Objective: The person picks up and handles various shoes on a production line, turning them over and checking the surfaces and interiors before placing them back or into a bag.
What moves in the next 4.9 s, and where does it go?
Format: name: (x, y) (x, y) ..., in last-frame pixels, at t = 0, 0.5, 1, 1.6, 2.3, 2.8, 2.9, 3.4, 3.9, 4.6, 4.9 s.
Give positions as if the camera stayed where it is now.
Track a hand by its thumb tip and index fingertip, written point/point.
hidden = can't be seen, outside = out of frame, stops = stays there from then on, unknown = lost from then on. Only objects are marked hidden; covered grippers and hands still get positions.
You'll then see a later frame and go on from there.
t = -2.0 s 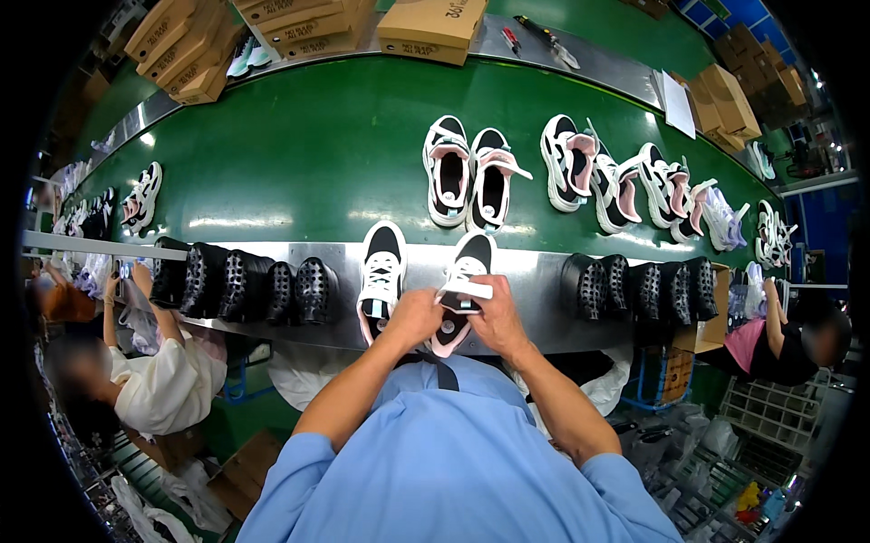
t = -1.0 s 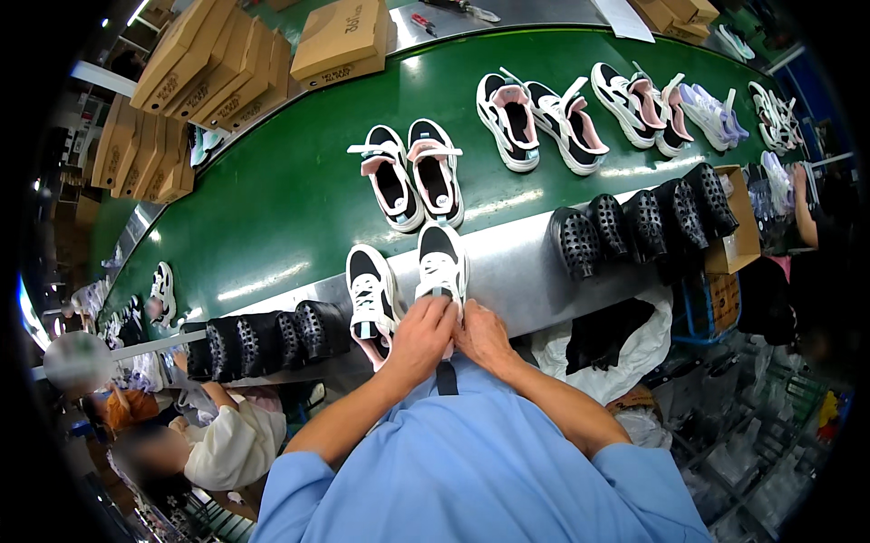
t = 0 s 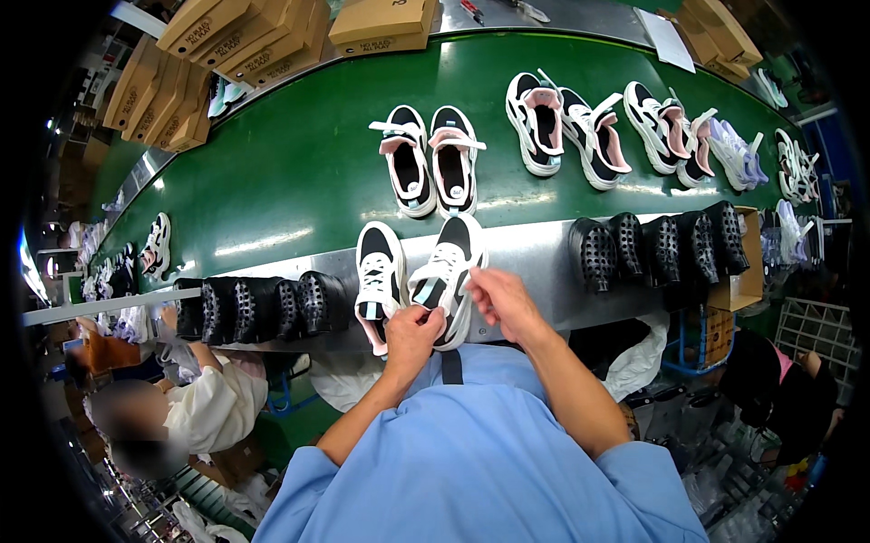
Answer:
black and white sneaker with pink lining: (379, 284) (379, 284) (379, 284) (379, 284) (379, 284) (379, 284) (379, 284) (406, 284) (428, 271) (270, 187) (251, 202)
black and white sneaker with pink lining: (449, 276) (453, 275) (456, 275) (458, 271) (464, 272) (468, 273) (467, 274) (458, 280) (499, 304) (310, 187) (287, 196)
black and white sneaker with pink lining: (593, 140) (593, 140) (593, 140) (593, 140) (593, 140) (593, 140) (593, 140) (593, 140) (593, 140) (579, 135) (561, 131)
left hand: (444, 312)/(433, 320) (440, 311)/(440, 321) (442, 309)/(443, 322) (447, 307)/(443, 317) (454, 308)/(450, 319) (461, 314)/(455, 307) (461, 320)/(455, 312) (441, 363)/(453, 340) (469, 368)/(473, 338) (295, 239)/(295, 224) (377, 245)/(374, 205)
right hand: (466, 285)/(466, 294) (460, 290)/(465, 297) (465, 306)/(466, 308) (462, 300)/(469, 301) (473, 303)/(477, 302) (483, 311)/(495, 302) (484, 310)/(495, 305) (481, 315)/(490, 310) (516, 304)/(530, 298) (589, 164)/(591, 147) (544, 180)/(544, 147)

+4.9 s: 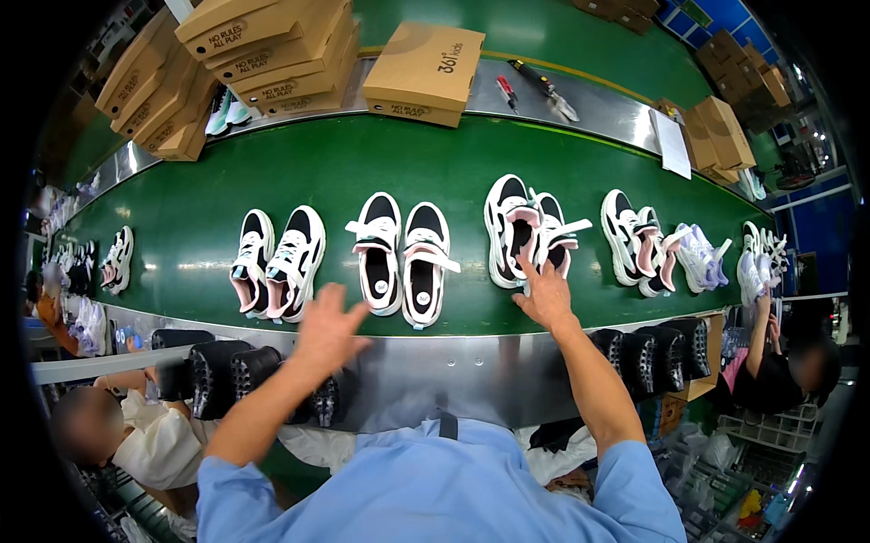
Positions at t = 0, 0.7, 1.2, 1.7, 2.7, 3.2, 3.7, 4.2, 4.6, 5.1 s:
black and white sneaker with pink lining: (379, 254) (389, 329) (375, 356) (375, 356) (375, 356) (376, 351) (409, 359) stops
black and white sneaker with pink lining: (426, 265) (439, 338) (441, 352) (450, 353) (464, 340) (465, 344) (456, 359) stops
black perforated plastic shoe insert: (670, 353) (670, 353) (667, 355) (534, 398) (470, 350) hidden hidden hidden hidden hidden
black perforated plastic shoe insert: (200, 372) (200, 372) (200, 372) (200, 372) (200, 372) (200, 372) (200, 372) (168, 384) (392, 412) (358, 418)
left hand: (361, 337)/(362, 300) (441, 395)/(426, 377) (420, 351)/(427, 326) (445, 347)/(441, 341) (461, 366)/(450, 328) (427, 404)/(408, 375) (382, 407)/(379, 394) (191, 413)/(168, 410) (370, 434)/(351, 398) (367, 378)/(368, 367)
right hand: (524, 287)/(529, 256) (495, 366)/(502, 362) (656, 377)/(681, 379) (552, 425)/(565, 433) (478, 360)/(491, 354) (472, 360)/(491, 354) (472, 387)/(495, 375) (408, 424)/(421, 412) (382, 432)/(380, 409) (363, 453)/(396, 443)

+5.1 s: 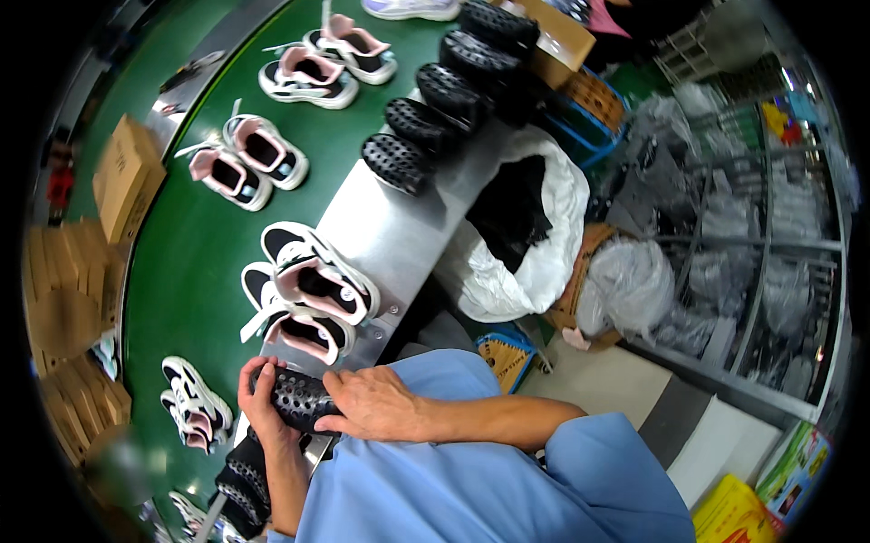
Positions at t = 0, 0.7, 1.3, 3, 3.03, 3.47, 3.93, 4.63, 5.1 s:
black and white sneaker with pink lining: (296, 318) (293, 317) (295, 309) (198, 336) (197, 331) (207, 353) stops
black and white sneaker with pink lining: (321, 273) (321, 273) (321, 273) (206, 297) (206, 295) (204, 310) stops
black and white sneaker with pink lining: (228, 176) (228, 176) (228, 176) (228, 176) (228, 176) (204, 204) (250, 300) (264, 312) (264, 312)
black and white sneaker with pink lining: (266, 151) (266, 151) (266, 151) (266, 151) (266, 151) (241, 173) (279, 247) (314, 251) (319, 248)
black perforated plastic shoe insert: (302, 399) (319, 326) hidden hidden hidden hidden hidden hidden hidden
black perforated plastic shoe insert: (478, 57) (478, 57) (478, 57) (478, 57) (478, 57) (478, 57) (478, 57) (485, 57) (401, 139)
left hand: (267, 365)/(264, 357) (295, 323)/(291, 309) (306, 329)/(300, 314) (226, 332)/(213, 333) (224, 329)/(209, 330) (245, 218)/(238, 206) (302, 311)/(290, 298) (308, 256)/(298, 258) (316, 244)/(309, 255)
right hand: (323, 423)/(341, 386) (334, 341)/(347, 326) (324, 331)/(320, 310) (305, 199)/(296, 172) (306, 200)/(295, 168) (275, 205)/(269, 185) (322, 277)/(316, 256) (493, 79)/(522, 57) (434, 167)/(469, 149)

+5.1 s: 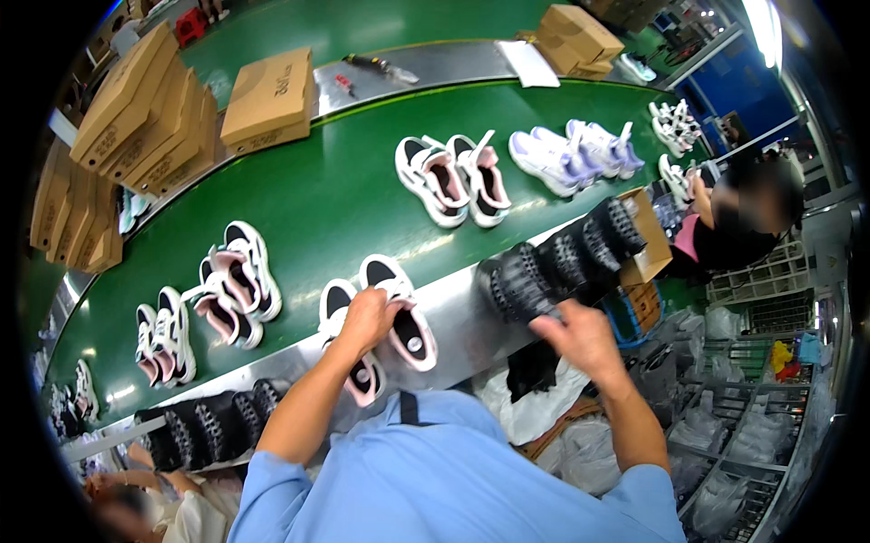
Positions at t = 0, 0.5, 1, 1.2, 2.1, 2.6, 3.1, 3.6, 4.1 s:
black and white sneaker with pink lining: (348, 339) (348, 339) (348, 339) (351, 325) (354, 347) (324, 322) (374, 313) (376, 327) (384, 327)
black and white sneaker with pink lining: (400, 311) (412, 294) (420, 294) (424, 298) (429, 291) stops
black perforated plastic shoe insert: (523, 285) (439, 315) hidden hidden hidden hidden hidden hidden hidden
black perforated plastic shoe insert: (190, 434) (190, 434) (190, 434) (190, 434) (195, 433) (368, 350) (422, 366) (397, 334) hidden
left hand: (399, 306)/(385, 308) (430, 304)/(429, 298) (418, 319)/(398, 282) (397, 363)/(372, 342) (204, 466)/(186, 471) (355, 404)/(321, 380) (390, 323)/(378, 315) (388, 317)/(389, 319) (394, 354)/(368, 320)
right hand: (535, 321)/(560, 318) (432, 332)/(449, 314) (435, 316)/(450, 305) (439, 315)/(450, 300) (398, 377)/(410, 366) (356, 383)/(357, 373) (429, 390)/(455, 377) (401, 359)/(400, 342) (410, 342)/(414, 317)

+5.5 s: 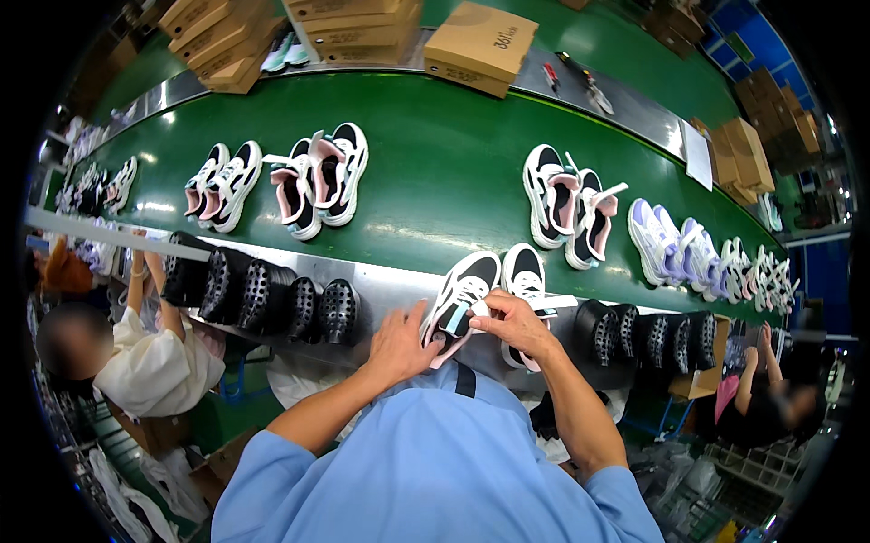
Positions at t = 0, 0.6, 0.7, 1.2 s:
black and white sneaker with pink lining: (458, 305) (459, 323) (462, 326) (453, 369)
left hand: (436, 344)/(430, 309) (403, 342)/(408, 297) (403, 340)/(415, 294) (417, 348)/(445, 305)
right hand: (470, 321)/(471, 312) (485, 362)/(488, 350) (485, 370)/(490, 356) (477, 362)/(484, 357)

